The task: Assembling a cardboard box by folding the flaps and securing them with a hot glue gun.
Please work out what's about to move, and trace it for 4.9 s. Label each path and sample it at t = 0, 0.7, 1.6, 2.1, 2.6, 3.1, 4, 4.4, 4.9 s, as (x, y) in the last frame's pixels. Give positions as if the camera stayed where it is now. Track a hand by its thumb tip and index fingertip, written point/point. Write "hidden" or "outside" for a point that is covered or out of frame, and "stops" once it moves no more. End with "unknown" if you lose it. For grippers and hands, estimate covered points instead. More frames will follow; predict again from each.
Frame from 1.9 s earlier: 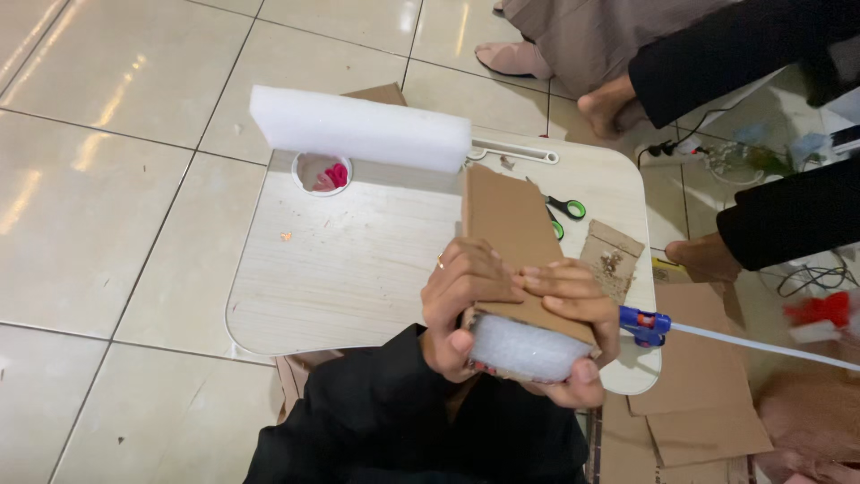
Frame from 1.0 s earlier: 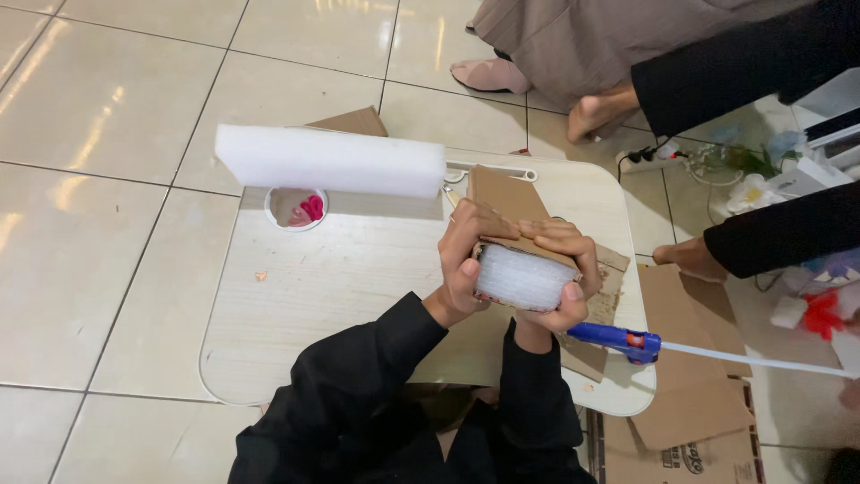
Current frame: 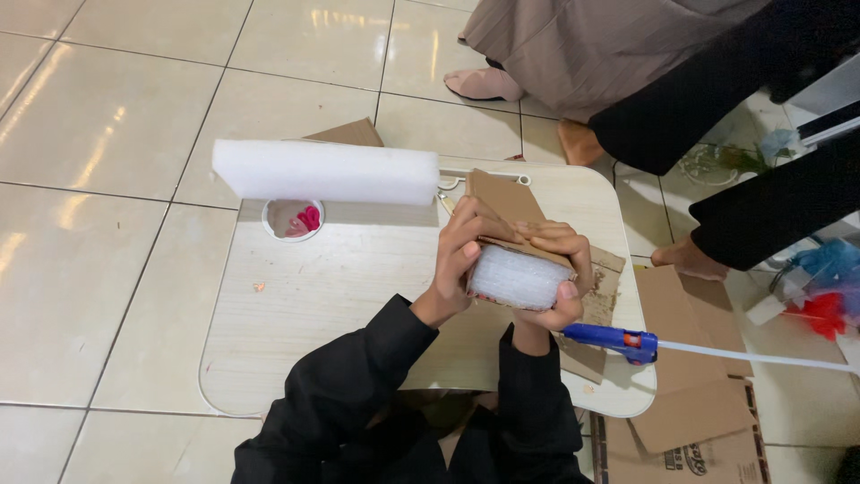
left hand: (470, 245)/(519, 242) (478, 249)/(527, 242) (477, 246)/(524, 242) (477, 250)/(529, 241) (492, 255)/(528, 244) (478, 249)/(526, 241) (486, 259)/(521, 242) stops

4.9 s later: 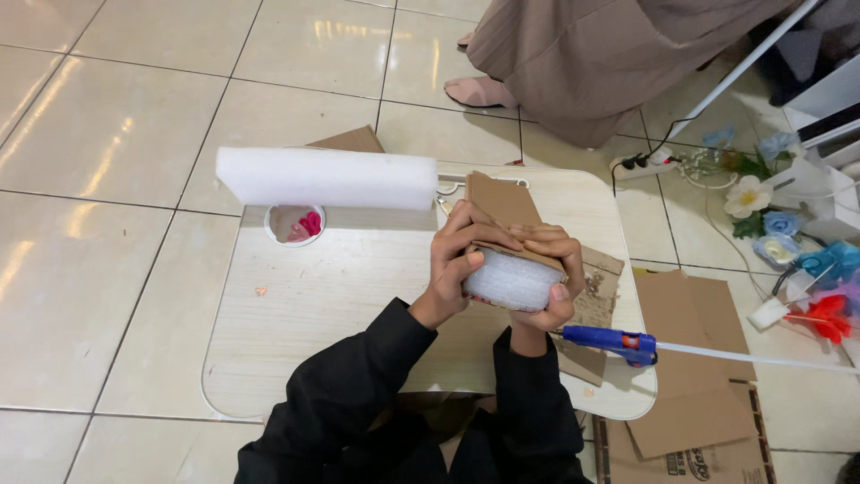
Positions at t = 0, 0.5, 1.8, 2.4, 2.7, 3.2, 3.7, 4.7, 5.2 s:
left hand: (479, 257)/(518, 245) (478, 259)/(517, 246) (477, 260)/(515, 246) (477, 260)/(515, 245) (478, 261)/(515, 246) (462, 250)/(515, 244) (470, 250)/(517, 247) (469, 249)/(507, 244) (457, 246)/(505, 245)

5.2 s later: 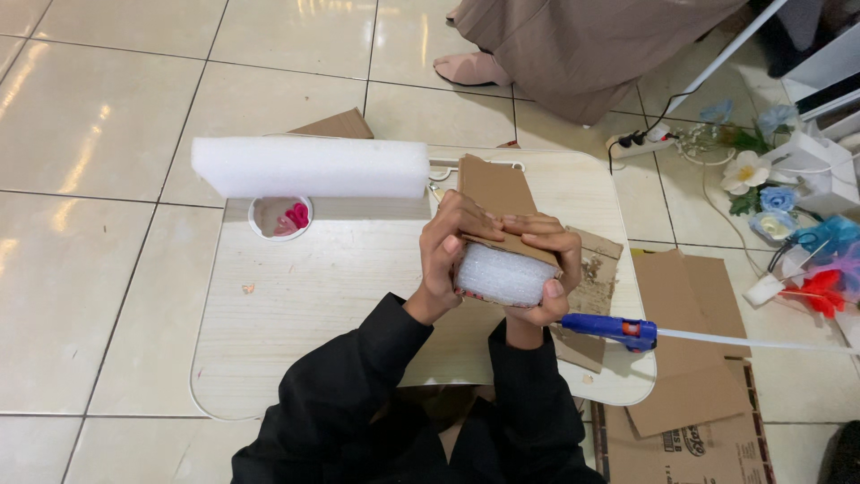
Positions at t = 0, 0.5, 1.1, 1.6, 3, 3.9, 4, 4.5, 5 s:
left hand: (448, 241)/(499, 237) (444, 241)/(499, 236) (437, 246)/(499, 243) (455, 253)/(501, 243) (470, 249)/(509, 241) (434, 248)/(502, 246) (433, 250)/(502, 247) (428, 255)/(502, 240) (434, 261)/(502, 243)

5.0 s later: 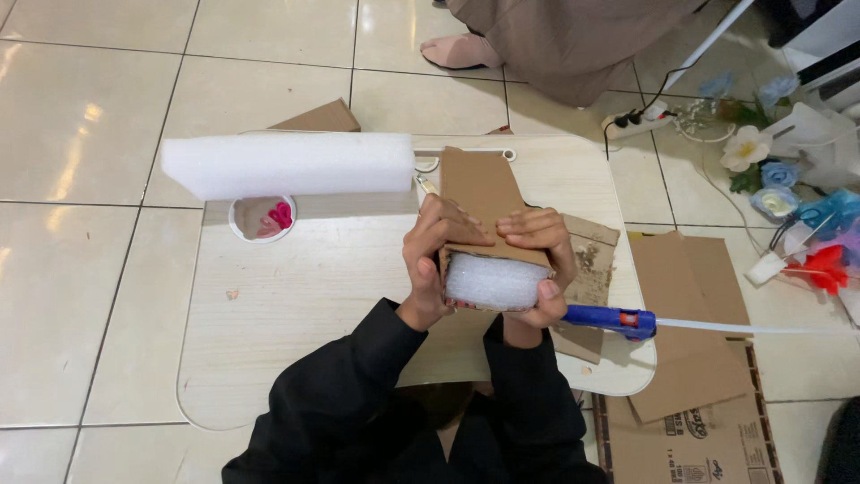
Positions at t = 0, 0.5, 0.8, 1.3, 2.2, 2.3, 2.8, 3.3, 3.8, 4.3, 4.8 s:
cardboard box with white foam core: (489, 237) (490, 238) (490, 238) (484, 241) (489, 241) (487, 239) (497, 255) (514, 287) (506, 210) (502, 224) (506, 226)
left hand: (415, 268)/(489, 243) (413, 275)/(490, 248) (412, 274)/(487, 245) (407, 280)/(488, 249) (408, 281)/(488, 247) (406, 278)/(485, 243) (420, 325)/(498, 273) (442, 357)/(517, 306) (409, 230)/(505, 190) (404, 242)/(513, 208) (425, 246)/(513, 217)
right hand: (543, 284)/(507, 245) (572, 292)/(521, 261) (572, 289)/(519, 258) (564, 314)/(513, 263) (560, 306)/(507, 255) (557, 302)/(506, 254) (568, 359)/(519, 287) (584, 397)/(547, 318) (596, 256)/(525, 199) (591, 280)/(540, 224) (583, 275)/(536, 230)

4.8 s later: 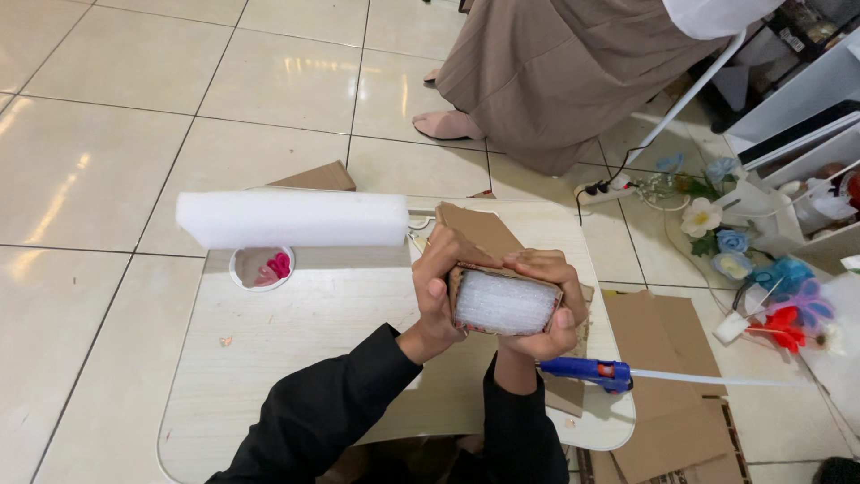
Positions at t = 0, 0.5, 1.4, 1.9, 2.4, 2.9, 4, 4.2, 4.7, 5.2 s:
cardboard box with white foam core: (494, 273) (492, 267) (509, 297) (516, 291) (516, 293) (503, 291) (496, 286) stops
blue hot glue gun: (594, 372) (594, 372) (589, 355) (593, 332) (685, 376) (649, 341) (645, 337) (644, 330) (642, 315) (617, 341)
left hand: (427, 286)/(501, 265) (444, 277)/(500, 256) (460, 287)/(525, 289) (459, 284)/(521, 281) (459, 294)/(526, 287) (460, 299)/(532, 292) (461, 293)/(526, 284) (456, 292)/(522, 280) stops
right hand: (562, 317)/(520, 278) (544, 318)/(518, 259) (564, 384)/(619, 377) (585, 368)/(626, 358) (641, 389)/(698, 363) (601, 345)/(672, 345) (605, 347)/(687, 351) (613, 338)/(682, 346) (634, 333)/(684, 327) (635, 362)/(674, 362)

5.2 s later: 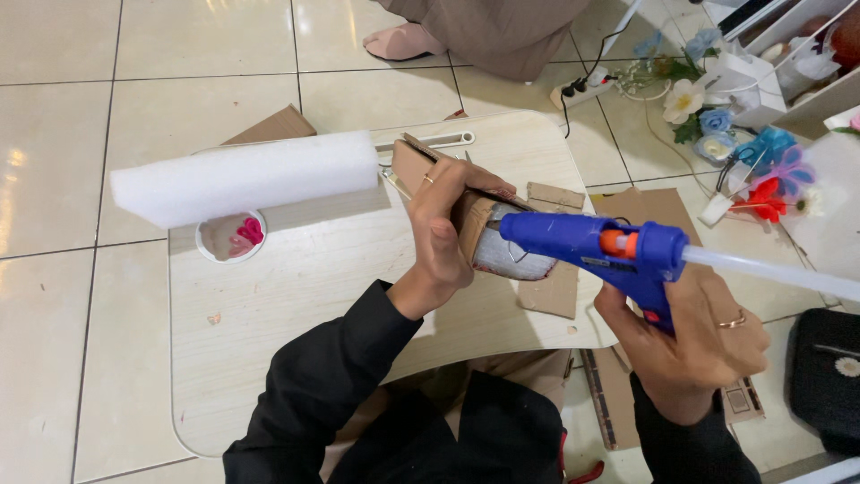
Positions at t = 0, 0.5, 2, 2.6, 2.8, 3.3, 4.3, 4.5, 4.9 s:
cardboard box with white foam core: (481, 212) (483, 214) (492, 213) (490, 213) (487, 213) (490, 213) (496, 215) stops
blue hot glue gun: (611, 250) (639, 224) (628, 208) (609, 238) (584, 267) (613, 242) (668, 231) (644, 231) (637, 242)
left hand: (435, 230)/(506, 199) (439, 228)/(508, 203) (445, 225)/(513, 200) (443, 223)/(514, 201) (442, 222)/(511, 203) (451, 222)/(512, 203) (478, 218)/(517, 201) (485, 226)/(518, 205) (487, 223)/(518, 206)
right hand: (633, 269)/(673, 263) (611, 243)/(688, 255) (641, 240)/(680, 221) (619, 265)/(661, 271) (611, 289)/(649, 267) (598, 256)/(661, 266) (621, 265)/(664, 264) (604, 269)/(654, 246) (593, 276)/(645, 258)

